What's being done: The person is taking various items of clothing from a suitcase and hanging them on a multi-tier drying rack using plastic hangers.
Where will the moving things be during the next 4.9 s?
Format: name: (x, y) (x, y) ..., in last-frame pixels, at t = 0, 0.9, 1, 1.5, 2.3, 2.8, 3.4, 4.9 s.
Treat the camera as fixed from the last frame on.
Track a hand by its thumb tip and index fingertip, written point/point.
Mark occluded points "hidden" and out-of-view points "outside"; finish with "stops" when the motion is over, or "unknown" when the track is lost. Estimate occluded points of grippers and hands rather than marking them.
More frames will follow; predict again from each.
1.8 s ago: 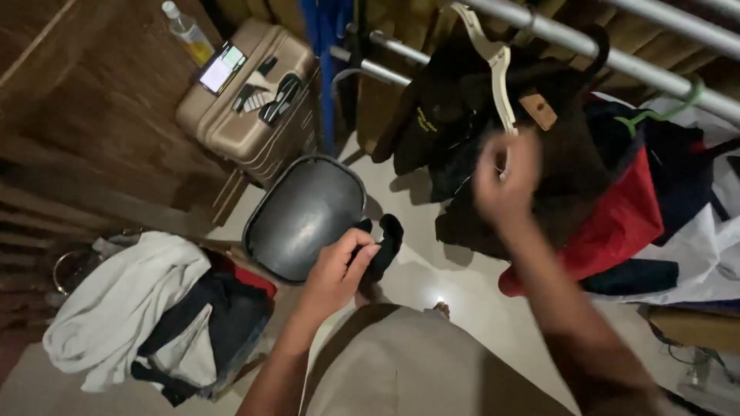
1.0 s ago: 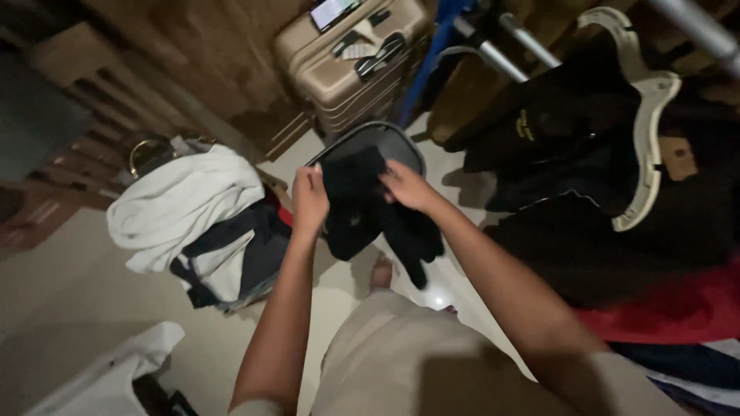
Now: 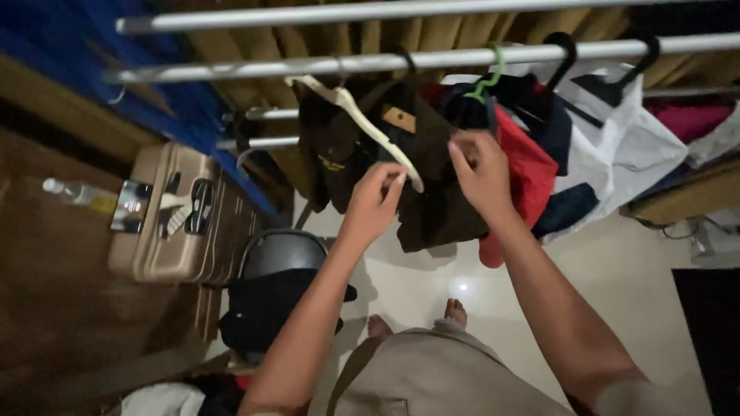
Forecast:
dark brown jacket with tan label: (416, 156) (431, 174) (437, 179) (472, 236) (498, 286) (505, 293) (499, 296) (465, 272)
thin dark hanger: (405, 67) (429, 68) (445, 79) (524, 197) (502, 296) (524, 246) (493, 200) (431, 124)
left hand: (401, 175)/(409, 171) (425, 123)/(406, 106) (432, 138)/(417, 119) (476, 242)/(462, 212) (463, 274)/(445, 272) (489, 285)/(473, 260) (553, 217)/(485, 182) (420, 186)/(422, 177)
right hand: (451, 144)/(455, 137) (439, 119)/(452, 105) (456, 134)/(467, 128) (520, 223)/(540, 239) (589, 301)/(580, 288) (567, 296)/(563, 288) (533, 243)/(539, 260) (503, 274)/(527, 280)

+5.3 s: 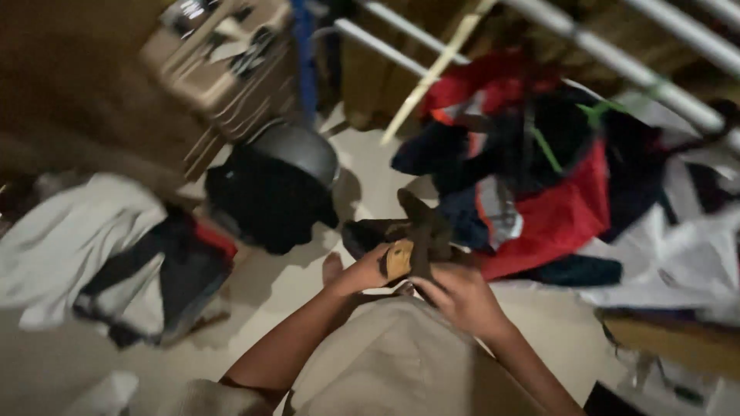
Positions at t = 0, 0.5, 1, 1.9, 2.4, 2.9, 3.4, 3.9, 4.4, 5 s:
dark brown jacket with tan label: (410, 245) (264, 235) (223, 177) (281, 192) stops
red and navy jacket: (526, 168) (526, 168) (526, 168) (526, 168) (520, 172) (505, 169) (516, 198) (507, 289) (534, 344) (537, 335)
green plastic hanger: (590, 116) (590, 116) (590, 116) (590, 116) (590, 116) (587, 105) (607, 151) (556, 279) (578, 337) (592, 254)
left hand: (409, 280)/(412, 256) (267, 211)/(278, 214) (216, 163)/(222, 168) (449, 230)/(450, 242) (626, 179)/(593, 148) (613, 165)/(590, 142) (602, 180)/(583, 162) (523, 259)/(513, 235) (543, 260)/(544, 269) (634, 316)/(598, 246)
right hand: (415, 281)/(415, 276) (315, 246)/(326, 187) (303, 224)/(304, 210) (514, 271)/(504, 278) (625, 192)/(649, 169) (603, 174)/(594, 158) (621, 219)/(609, 226) (616, 351)/(606, 341) outside (630, 359)/(624, 373)

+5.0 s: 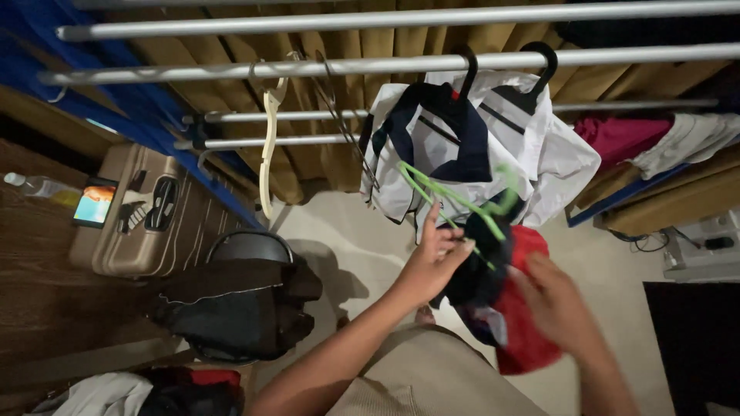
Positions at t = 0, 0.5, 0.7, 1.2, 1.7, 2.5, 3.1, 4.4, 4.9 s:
red and navy jacket: (499, 289) (434, 250) (421, 239) (412, 238) (441, 241) (416, 231) (430, 217) (314, 285) (202, 302)
green plastic hanger: (457, 206) (407, 135) (408, 132) (397, 135) (405, 138) (382, 107) (388, 108) (399, 121) (399, 121)
left hand: (469, 242)/(437, 201) (422, 132)/(429, 128) (406, 106)/(409, 101) (385, 97)/(390, 97) (394, 105)/(399, 105) (388, 104)/(376, 91) (388, 107)/(382, 92) (300, 304)/(272, 285) (139, 323)/(149, 343)
right hand: (510, 272)/(516, 286) (446, 200)/(446, 216) (448, 193)/(437, 207) (446, 214)/(431, 223) (464, 207)/(452, 214) (436, 169)/(429, 191) (481, 157)/(465, 154) (243, 326)/(223, 312) (249, 324)/(227, 309)

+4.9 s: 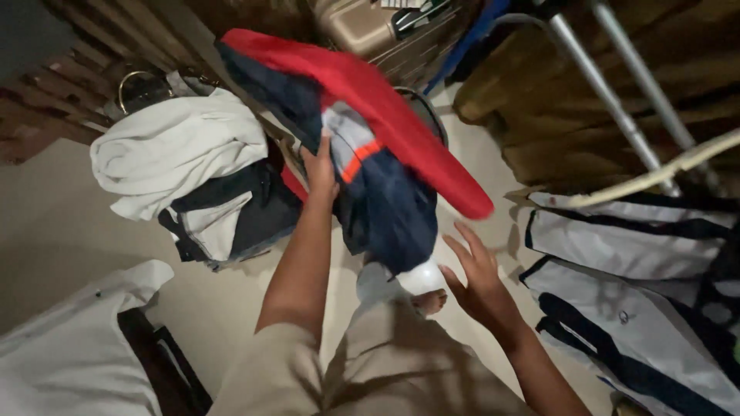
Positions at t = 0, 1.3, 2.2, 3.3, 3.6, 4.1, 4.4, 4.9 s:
navy, white and teal jacket: (613, 289) (613, 289) (633, 265) outside (511, 402) (509, 349) (520, 356) (558, 408)
left hand: (329, 123)/(307, 135) (471, 290)/(471, 287) outside outside (607, 400)/(651, 397) (599, 369)/(617, 379) (601, 387)/(627, 390) outside
right hand: (442, 268)/(443, 237) (629, 395)/(623, 379) outside outside outside outside outside outside

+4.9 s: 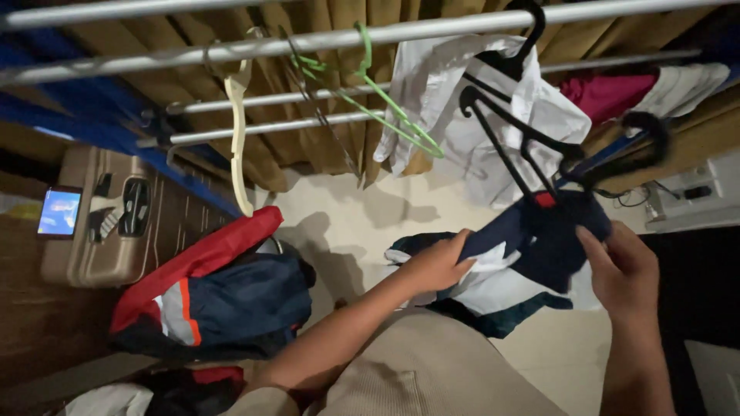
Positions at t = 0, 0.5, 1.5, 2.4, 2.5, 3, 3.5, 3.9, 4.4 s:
navy, white and teal jacket: (509, 260) (483, 191) (452, 187) (402, 267) (382, 277) (298, 303) (232, 303) (212, 302) (220, 293)
black plastic hanger: (555, 162) (457, 98) (421, 86) (405, 90) (403, 91) (394, 93) stops
left hand: (475, 260)/(472, 234) (455, 190)/(446, 176) (432, 181)/(430, 177) (382, 267)/(388, 252) (363, 282)/(371, 262) (321, 368)/(268, 321) (186, 324)/(183, 324) (196, 304)/(181, 325) (223, 309)/(201, 326)
right hand: (582, 234)/(587, 254) (496, 127)/(507, 140) (516, 139)/(502, 136) (418, 295)/(413, 272) (386, 321)/(381, 295) (266, 338)/(241, 322) (113, 334)/(69, 321) (276, 313)/(266, 307) (381, 299)/(379, 293)

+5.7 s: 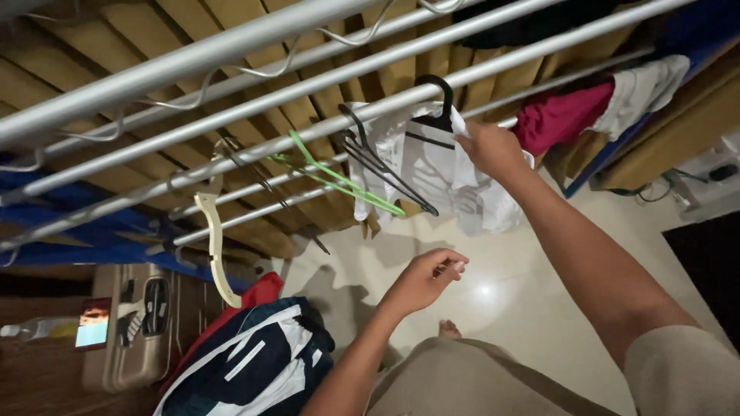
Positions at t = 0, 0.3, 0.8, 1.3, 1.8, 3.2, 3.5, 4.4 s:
white shirt: (457, 173) (454, 163) (504, 227) (453, 323) (335, 356) (493, 324) (505, 284) (431, 213)
black plastic hanger: (437, 121) (451, 117) (510, 201) (437, 313) (346, 338) (525, 218) (486, 177) (405, 133)
left hand: (459, 265)/(466, 263) (448, 265)/(456, 264) (408, 325)/(416, 325) (386, 354)/(363, 315) (291, 347)/(279, 317) (438, 323)/(458, 305) (446, 287)/(466, 287) (424, 258)/(430, 241)
right hand: (460, 141)/(465, 135) (474, 133)/(477, 127) (537, 218)/(535, 210) (477, 326)/(472, 314) (389, 344)/(384, 340) (553, 280)/(555, 290) (526, 213)/(533, 216) (454, 159)/(454, 156)

